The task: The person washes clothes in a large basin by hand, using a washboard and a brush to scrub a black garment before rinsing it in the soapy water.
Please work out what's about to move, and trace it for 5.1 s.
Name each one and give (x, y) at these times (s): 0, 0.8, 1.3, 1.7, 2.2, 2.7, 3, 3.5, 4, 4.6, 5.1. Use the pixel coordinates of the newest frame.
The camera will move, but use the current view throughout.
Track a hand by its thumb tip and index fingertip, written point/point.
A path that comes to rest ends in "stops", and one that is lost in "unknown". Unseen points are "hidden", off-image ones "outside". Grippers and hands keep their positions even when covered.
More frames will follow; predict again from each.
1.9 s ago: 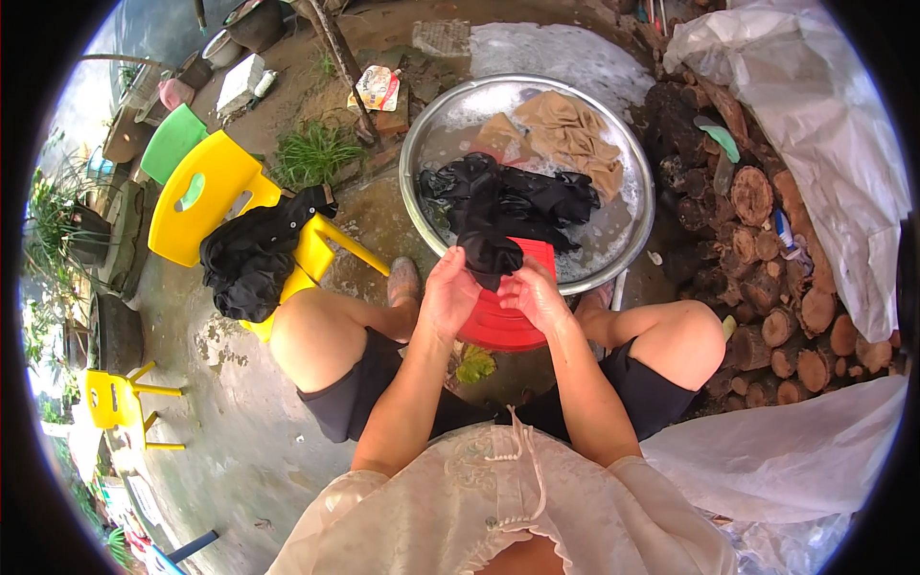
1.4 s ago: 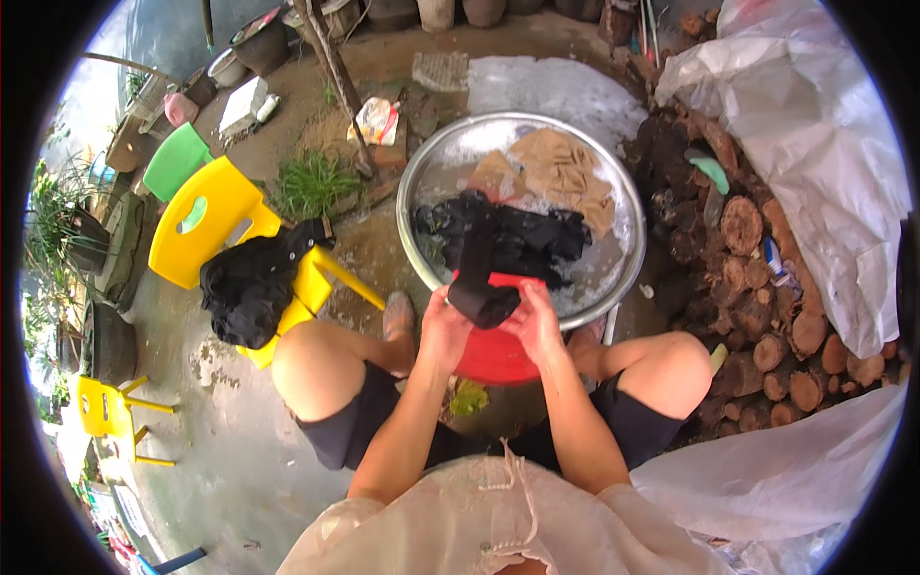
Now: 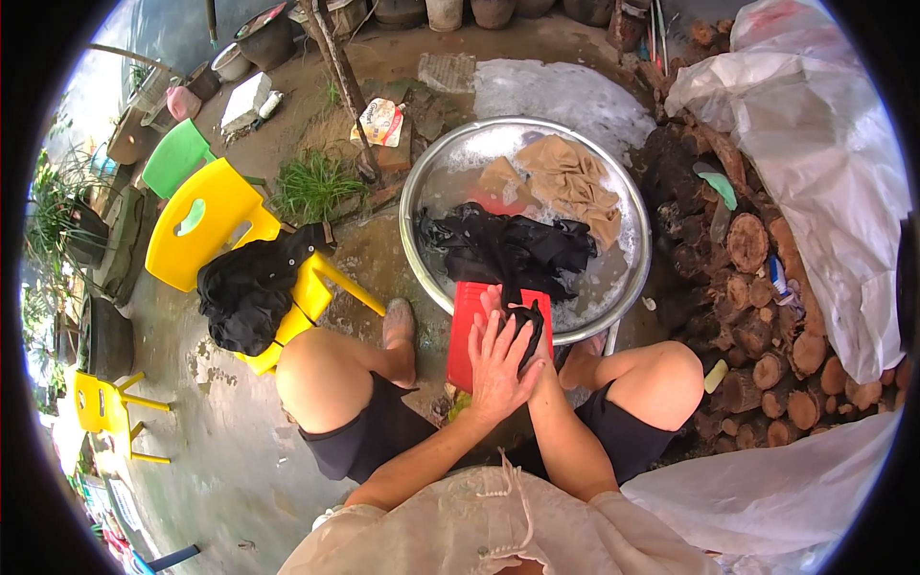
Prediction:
left hand: (535, 361)/(528, 324) (473, 252)/(461, 237) (519, 305)/(501, 286) (513, 307)/(504, 292) (522, 297)/(498, 274) (551, 335)/(539, 297) (548, 330)/(533, 295) (508, 300)/(498, 281) (518, 321)/(506, 295) (497, 281)/(472, 267) (498, 294)/(481, 275)
right hand: (522, 304)/(506, 287) (499, 297)/(483, 279) (514, 300)/(503, 286) (519, 303)/(503, 295) (521, 301)/(500, 287) (545, 292)/(518, 277) (543, 292)/(521, 275) (517, 302)/(502, 292) (520, 300)/(507, 290) (503, 302)/(494, 288) (539, 291)/(539, 279)

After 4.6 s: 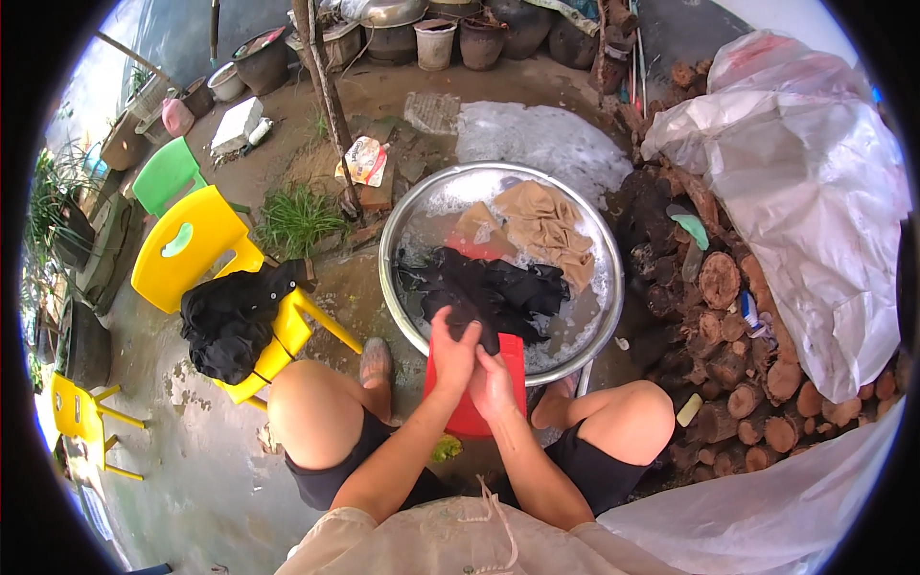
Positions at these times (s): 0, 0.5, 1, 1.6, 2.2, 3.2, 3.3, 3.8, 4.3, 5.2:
wet black garment: (489, 295) (496, 296) (540, 294) (475, 268) (477, 270) (489, 284) (488, 279) (485, 275) (580, 218) (497, 281)
left hand: (474, 324)/(450, 309) (475, 336)/(458, 317) (459, 292)/(463, 278) (443, 327)/(429, 291) (439, 328)/(440, 287) (441, 341)/(441, 338) (441, 341)/(441, 339) (439, 323)/(436, 325) (554, 178)/(550, 191) (484, 380)/(482, 347)
right hand: (479, 344)/(470, 330) (515, 334)/(515, 323) (617, 273)/(620, 244) (500, 334)/(513, 309) (498, 345)/(511, 320) unknown

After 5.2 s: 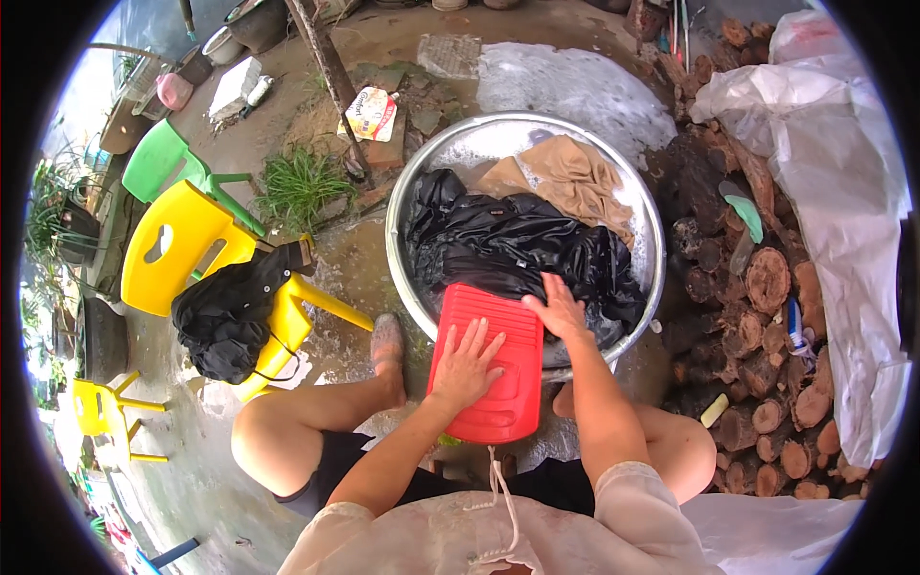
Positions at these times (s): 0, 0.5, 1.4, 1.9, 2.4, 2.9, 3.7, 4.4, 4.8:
wet black garment: (520, 252) (529, 256) (622, 184) (545, 229) (557, 227) (480, 264) (483, 254) (504, 292) (499, 314)
right hand: (525, 299)/(543, 271) (558, 336)/(561, 328) (752, 154)/(754, 159) (570, 320)/(587, 275) (628, 206)/(622, 200) (469, 366)/(497, 336) (572, 256)/(574, 252) (493, 304)/(493, 289) (548, 235)/(555, 231)

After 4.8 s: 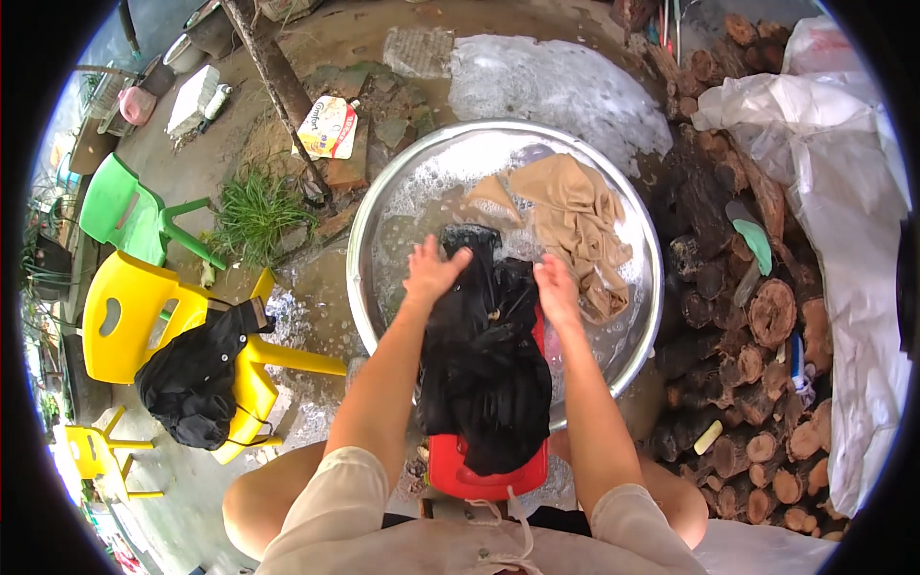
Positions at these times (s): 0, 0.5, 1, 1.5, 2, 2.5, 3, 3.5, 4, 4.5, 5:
wet black garment: (484, 352) (485, 369) (489, 389) (495, 375) (503, 361) (498, 350) (499, 325) (483, 257) (500, 274) (496, 259) (564, 262)
left hand: (467, 254)/(431, 234) (500, 359)/(487, 358) (493, 366)/(480, 358) (494, 316)/(482, 307) (497, 291)/(483, 275) (506, 287)/(491, 265) (438, 269)/(425, 254) (421, 361)/(419, 331) (447, 341)/(449, 320) (423, 262)/(440, 235) (508, 302)/(470, 222)
right hand: (536, 264)/(544, 256) (503, 359)/(505, 353) (517, 360)/(526, 356) (508, 313)/(510, 305) (509, 292)/(510, 281) (518, 296)/(521, 287) (572, 242)/(570, 230) (459, 330)/(463, 305) (497, 341)/(521, 303) (540, 277)/(558, 253) (753, 30)/outside

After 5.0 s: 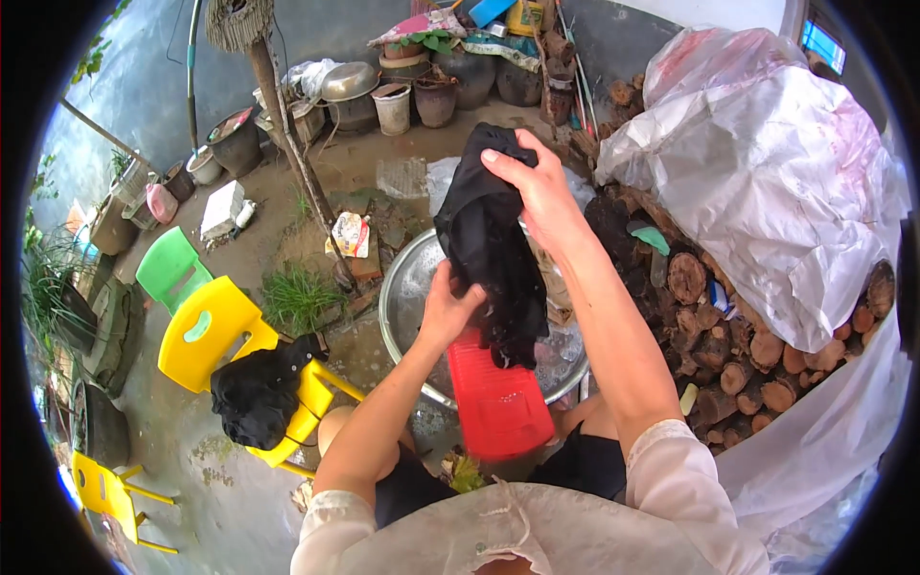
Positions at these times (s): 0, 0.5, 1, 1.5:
wet black garment: (492, 244) (505, 318) (493, 316) (505, 317)
left hand: (480, 289)/(455, 259) (442, 316)/(434, 298) (459, 277)/(461, 280) (447, 316)/(441, 318)
right hand: (489, 157)/(491, 142) (555, 250)/(559, 260) (528, 282)/(532, 265) (557, 243)/(539, 250)

